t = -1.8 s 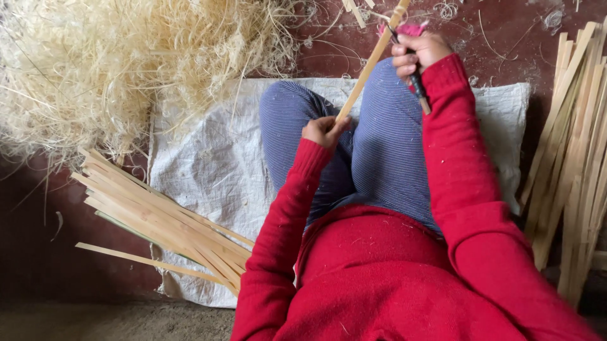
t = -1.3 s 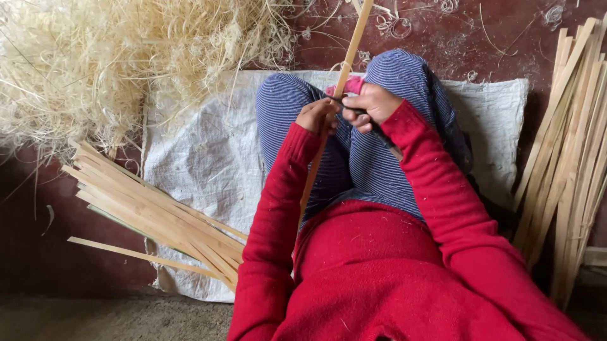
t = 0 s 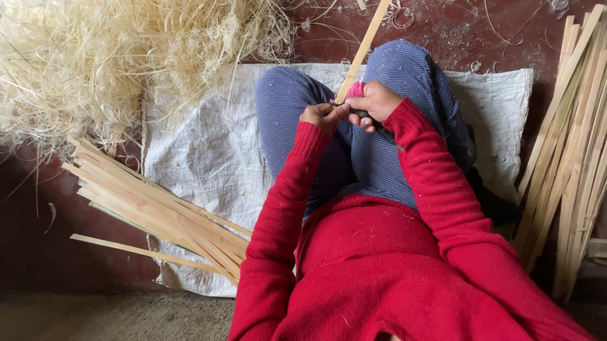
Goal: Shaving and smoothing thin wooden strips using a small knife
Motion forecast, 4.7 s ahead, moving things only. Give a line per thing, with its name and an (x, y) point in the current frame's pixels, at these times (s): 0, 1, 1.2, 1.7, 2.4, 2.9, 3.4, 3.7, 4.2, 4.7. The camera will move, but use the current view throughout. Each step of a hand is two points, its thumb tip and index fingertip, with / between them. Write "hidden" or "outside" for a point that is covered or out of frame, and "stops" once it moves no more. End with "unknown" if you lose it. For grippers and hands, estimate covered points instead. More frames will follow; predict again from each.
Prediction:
thin wooden strip: (351, 76) (348, 75) (348, 73) (354, 86) (362, 55) (359, 55) (354, 59) (349, 69) (342, 101) (333, 77)
small dark knife: (370, 118) (372, 116) (371, 115) (400, 78) (384, 99) (382, 98) (377, 101) (378, 100) (391, 89) (392, 85)
left hand: (347, 106)/(342, 119) (347, 102)/(341, 108) (349, 103)/(342, 108) (337, 130)/(338, 136) (356, 81)/(356, 87) (348, 81)/(355, 78) (348, 85)/(350, 98) (345, 92)/(343, 114) (331, 134)/(330, 156) (328, 103)/(332, 110)
right hand: (343, 101)/(345, 110) (342, 95)/(345, 101) (342, 94)/(346, 102) (385, 47)/(383, 46) (359, 78)/(346, 68) (357, 79)/(347, 70) (350, 82)/(344, 86) (353, 79)/(345, 79) (366, 60)/(352, 59) (376, 53)/(358, 50)

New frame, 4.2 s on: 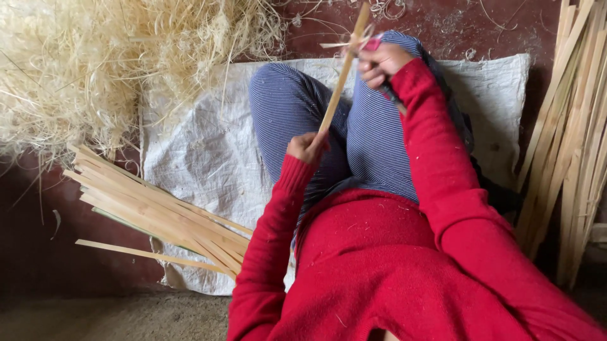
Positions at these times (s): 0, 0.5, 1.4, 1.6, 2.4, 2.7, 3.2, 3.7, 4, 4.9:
thin wooden strip: (336, 97) (326, 72) (332, 104) (316, 113) (340, 76) (330, 93) (310, 133) (300, 92) (334, 62) (322, 107)
small dark knife: (385, 81) (386, 78) (388, 81) (396, 63) (374, 84) (371, 87) (380, 82) (386, 71) (377, 85) (371, 87)
left hand: (326, 130)/(327, 152) (322, 99)/(327, 105) (318, 147)/(320, 150) (305, 152)/(310, 158) (332, 97)/(331, 96) (320, 122)/(321, 121) (295, 168)/(295, 168) (290, 129)/(294, 141) (331, 81)/(333, 92) (310, 142)/(312, 144)
right hand: (359, 54)/(344, 53) (368, 46)/(350, 44) (368, 42)/(359, 36) (382, 22)/(371, 22) (350, 67)/(343, 56) (346, 70)/(345, 63) (357, 60)/(351, 46) (373, 36)/(375, 44) (356, 58)/(354, 60) (346, 69)/(343, 62)

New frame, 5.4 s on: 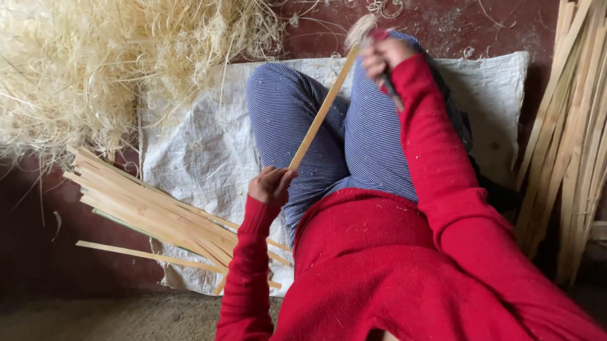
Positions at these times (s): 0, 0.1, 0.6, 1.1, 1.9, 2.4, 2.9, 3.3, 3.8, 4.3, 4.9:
thin wooden strip: (309, 137) (295, 136) (312, 127) (308, 101) (92, 168) (338, 56) (342, 54) (284, 102) (351, 75) (357, 105) (351, 92)
small dark knife: (385, 77) (395, 59) (382, 71) (373, 81) (373, 73) (380, 79) (384, 78) (379, 87) (390, 92) (388, 99) (386, 87)
left hand: (292, 170)/(296, 176) (285, 173)/(290, 180) (299, 158)/(301, 162) (301, 134)/(303, 139) (135, 123)/(110, 108) (266, 88)/(267, 84) (210, 110)/(203, 101) (300, 83)/(308, 65) (329, 99)/(334, 88) (331, 22)/(331, 22) (332, 106)/(324, 103)
right hand: (364, 41)/(358, 43) (380, 22)/(380, 29) (376, 13)/(370, 31) (346, 60)/(350, 46) (365, 29)/(353, 38) (368, 31)/(375, 39) (374, 29)/(379, 34) (379, 41)/(356, 44) (405, 41)/(358, 61) (390, 34)/(357, 71) (380, 36)/(364, 37)

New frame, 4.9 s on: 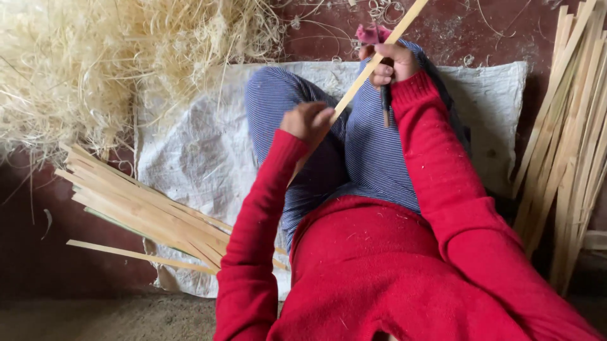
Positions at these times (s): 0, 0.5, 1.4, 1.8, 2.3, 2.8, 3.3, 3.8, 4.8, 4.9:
thin wooden strip: (349, 97) (333, 71) (340, 64) (330, 93) (318, 120) (321, 100) (325, 91) (324, 105) (331, 79) (329, 86)
small dark knife: (384, 93) (370, 94) (368, 96) (373, 93) (374, 93) (365, 96) (366, 92) (371, 87) (364, 88) (363, 89)
left hand: (330, 110)/(322, 107) (329, 87)/(327, 98) (333, 90)/(330, 90) (320, 123)/(319, 120) (303, 162)/(305, 161) (316, 119)/(318, 124) (320, 111)/(325, 117) (316, 133)/(320, 138) (325, 94)/(323, 101) (321, 104)/(320, 110)
right hand: (379, 42)/(363, 42) (349, 68)/(336, 60) (340, 76)/(331, 66) (342, 75)/(332, 62) (343, 74)/(335, 68) (339, 75)/(334, 73) (341, 71)/(332, 65) (345, 64)/(339, 56) (338, 71)/(328, 65) (339, 68)/(334, 60)

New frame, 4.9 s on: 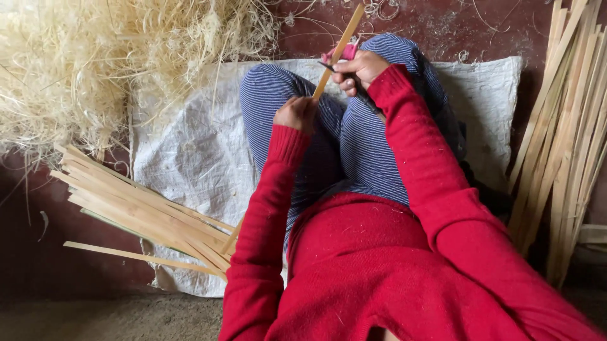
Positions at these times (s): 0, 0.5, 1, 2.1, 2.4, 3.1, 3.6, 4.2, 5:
thin wooden strip: (322, 83) (307, 120) (279, 106) (319, 100) (299, 121) (316, 104) (34, 202) (322, 76) (317, 77)
small dark knife: (357, 86) (363, 88) (368, 79) (368, 82) (372, 74) (367, 82) (375, 75) (380, 85) (371, 79)
left hand: (315, 101)/(314, 107) (297, 145)/(299, 149) (269, 137)/(282, 138) (313, 126)/(314, 128) (294, 150)/(295, 152) (307, 132)/(309, 136) (99, 154)/(113, 153) (265, 101)/(266, 91) (218, 131)/(194, 129)
right hand: (333, 66)/(327, 58) (338, 66)/(340, 53) (349, 42)/(345, 37) (341, 56)/(335, 50) (352, 34)/(352, 39) (341, 56)/(330, 52) (364, 30)/(359, 36) (372, 24)/(364, 35) (360, 30)/(359, 29)

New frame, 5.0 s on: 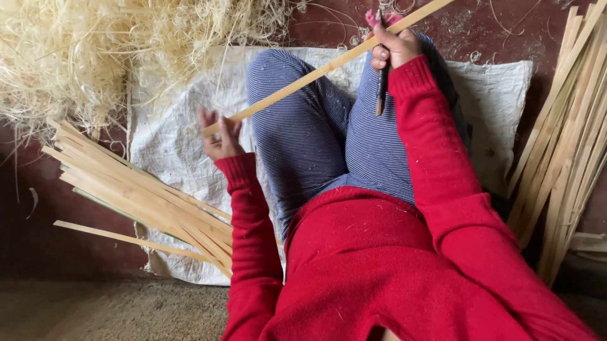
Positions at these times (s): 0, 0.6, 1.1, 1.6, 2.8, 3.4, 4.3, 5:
thin wooden strip: (327, 68) (354, 78) (331, 48) (341, 50) (341, 51) (342, 56) (346, 58) (336, 74)
small dark knife: (382, 74) (388, 75) (375, 80) (367, 93) (366, 95) (367, 101) (362, 95) (371, 81)
left hand: (222, 117)/(198, 113) (340, 100)/(342, 99) (327, 65)/(337, 67) (340, 73)/(346, 71) (333, 77)/(337, 79) (334, 79)/(333, 84) (339, 84)/(331, 100) (330, 86)/(335, 93)
right hand: (375, 22)/(374, 21) (381, 25)/(376, 21) (358, 51)/(356, 50) (339, 73)/(329, 61) (340, 72)/(330, 72) (338, 76)/(329, 68) (335, 81)/(327, 86) (347, 60)/(345, 60)

